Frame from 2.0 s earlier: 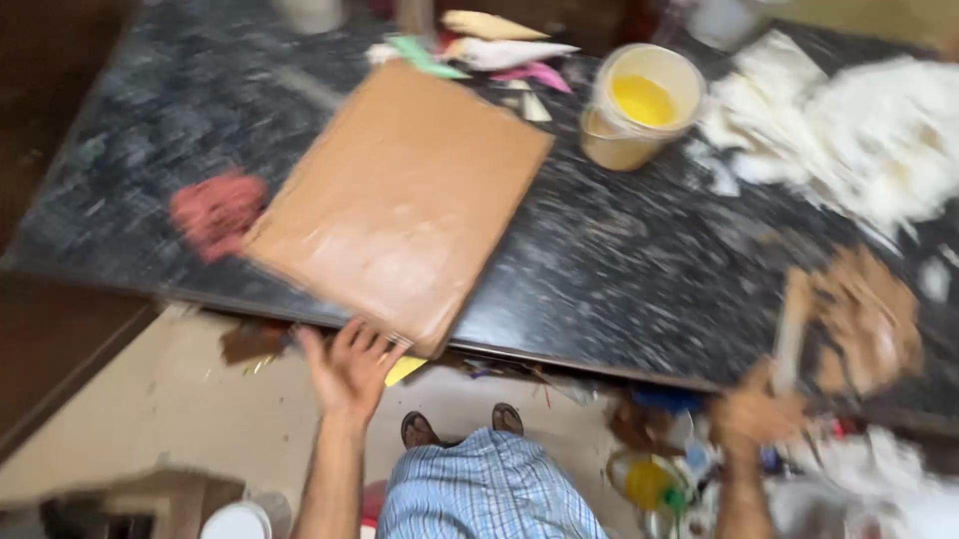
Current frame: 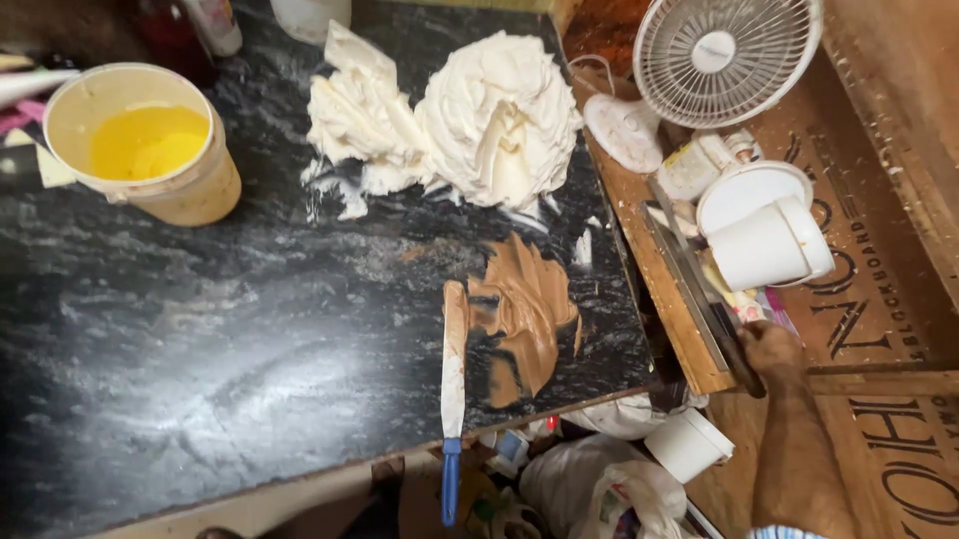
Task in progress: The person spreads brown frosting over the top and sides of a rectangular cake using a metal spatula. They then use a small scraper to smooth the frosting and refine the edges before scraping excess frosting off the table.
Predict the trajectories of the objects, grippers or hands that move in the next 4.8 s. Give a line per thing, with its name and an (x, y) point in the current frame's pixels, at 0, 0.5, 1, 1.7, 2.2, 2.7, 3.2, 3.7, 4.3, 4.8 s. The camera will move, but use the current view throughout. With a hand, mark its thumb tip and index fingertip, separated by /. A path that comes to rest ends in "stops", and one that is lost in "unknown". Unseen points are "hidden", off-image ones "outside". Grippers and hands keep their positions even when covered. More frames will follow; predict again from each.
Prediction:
long metal spatula with black handle: (707, 292) (708, 264) (572, 410) (50, 432) outside outside (33, 433) outside outside outside
right hand: (735, 324)/(742, 320) (742, 306)/(744, 286) (550, 514)/(542, 466) (114, 529)/(108, 470) (71, 531)/(33, 488) outside (100, 515)/(81, 469) outside (59, 488)/(46, 437) outside

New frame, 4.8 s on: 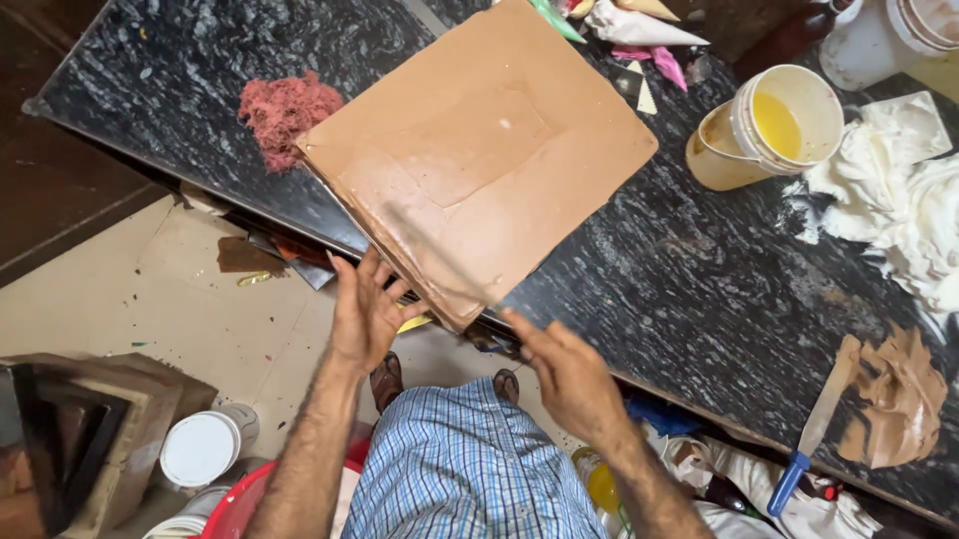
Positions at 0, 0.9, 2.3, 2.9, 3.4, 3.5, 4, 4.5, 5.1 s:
rectangular cake with brown frosting: (477, 162) (464, 148) (462, 175) (499, 172) (492, 172) (496, 171) (508, 172) (494, 168) (498, 171)
long metal spatula with black handle: (465, 279) (679, 285) (673, 348) (704, 177) (630, 142) (621, 144) (466, 201) (663, 232) (651, 191)
left hand: (333, 258)/(389, 233) (303, 278)/(389, 256) (239, 237)/(341, 220) (334, 253)/(381, 232) (333, 250)/(374, 228) (338, 250)/(379, 226) (353, 254)/(390, 233) (336, 248)/(379, 225) (342, 249)/(379, 227)
right hand: (525, 352)/(506, 312) (664, 363)/(679, 330) (633, 416)/(668, 377) (692, 279)/(710, 232) (658, 223)/(654, 190) (654, 226)/(646, 192) (524, 287)/(507, 254) (657, 327)/(664, 274) (674, 264)/(671, 229)

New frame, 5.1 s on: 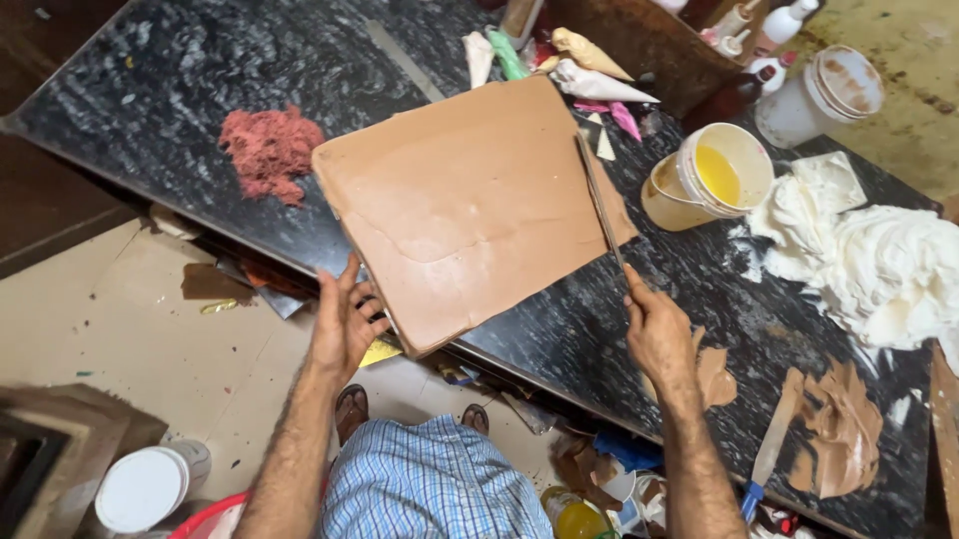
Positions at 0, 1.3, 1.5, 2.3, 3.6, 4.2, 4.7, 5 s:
rectangular cake with brown frosting: (472, 210) (470, 203) (481, 199) (469, 184) (449, 190) (440, 206) (452, 177) (456, 178)
long metal spatula with black handle: (608, 232) (573, 265) (495, 291) (619, 302) (641, 380) (665, 294) (827, 313) (711, 318)
left hand: (321, 275)/(357, 258) (313, 273)/(358, 254) (326, 275)/(363, 257) (302, 317)/(380, 294) (273, 303)/(348, 291) (297, 295)/(353, 274) (218, 206)/(272, 205) (311, 301)/(369, 288)
right hand: (630, 298)/(627, 267) (601, 339)/(596, 303) (546, 370)/(530, 327) (630, 378)/(637, 344) (619, 452)/(638, 405) (649, 356)/(669, 319) (766, 396)/(799, 346) (681, 369)/(686, 360)

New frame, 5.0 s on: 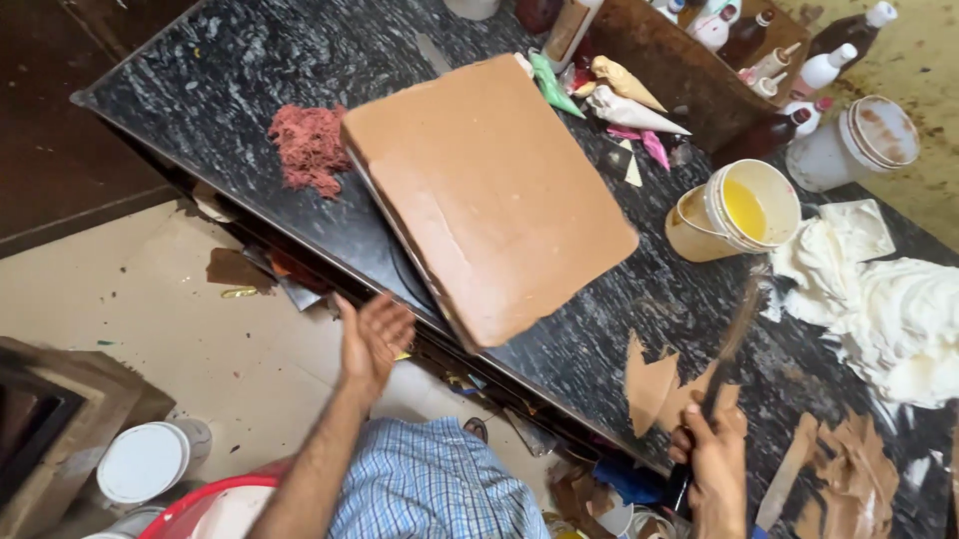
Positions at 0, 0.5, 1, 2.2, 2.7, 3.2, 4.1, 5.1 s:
rectangular cake with brown frosting: (487, 198) (490, 213) (495, 232) (518, 232) (498, 237) (515, 231) (502, 232) (500, 226)
long metal spatula with black handle: (727, 359) (690, 368) (641, 235) (425, 255) (625, 201) (460, 224) (557, 229) (633, 256)
left hand: (337, 301)/(392, 294) (336, 322)/(406, 302) (316, 256)/(374, 254) (341, 260)/(391, 255) (337, 258)/(381, 255) (342, 259)/(389, 255) (335, 257)/(384, 252) (335, 254)/(382, 249)
right hand: (693, 408)/(699, 399) (692, 411)/(679, 383) (659, 313)/(664, 283) (481, 339)/(471, 303) (644, 263)/(647, 234) (509, 310)/(497, 272) (585, 311)/(577, 276) (646, 331)/(647, 297)

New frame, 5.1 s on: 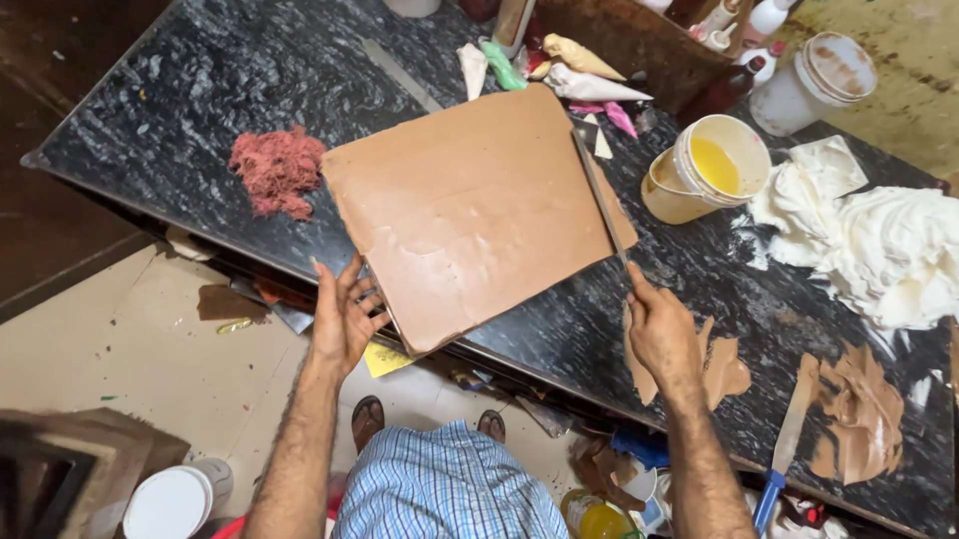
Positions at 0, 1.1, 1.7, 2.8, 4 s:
rectangular cake with brown frosting: (477, 214) (474, 205) (464, 199) (439, 216) (457, 207)
long metal spatula with black handle: (610, 225) (614, 259) (543, 319) (528, 312) (640, 283)
left hand: (316, 267)/(364, 255) (309, 270)/(363, 253) (328, 289)/(372, 266) (261, 279)/(311, 253) (275, 295)/(343, 271)
right hand: (632, 296)/(629, 263) (635, 338)/(633, 306) (573, 400)/(575, 361) (609, 332)/(563, 324) (646, 349)/(650, 309)

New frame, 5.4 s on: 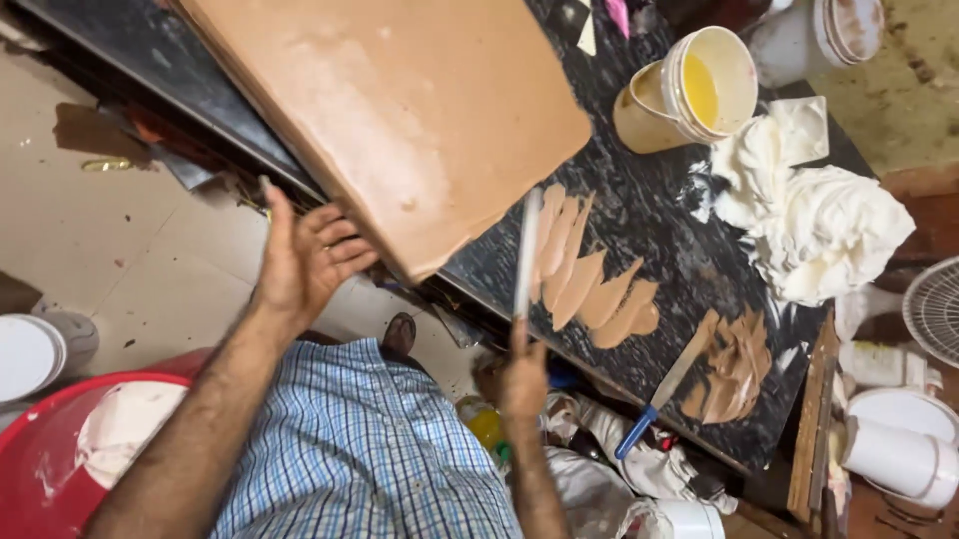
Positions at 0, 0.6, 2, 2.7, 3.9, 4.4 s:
rectangular cake with brown frosting: (397, 97) (362, 106) (424, 97) (419, 87) (395, 100) (364, 62)
long metal spatula with black handle: (524, 277) (533, 184) (496, 292) (562, 239) (621, 373) (492, 309)
left hand: (264, 191)/(345, 207) (93, 167)/(220, 149) (195, 173)/(291, 183) (258, 195)/(339, 201) (157, 163)/(244, 160) (151, 169)/(234, 171)
right hand: (522, 359)/(527, 316) (556, 301)/(558, 253) (494, 369)/(507, 331) (557, 334)/(566, 293) (588, 419)/(599, 410) (485, 360)/(494, 333)

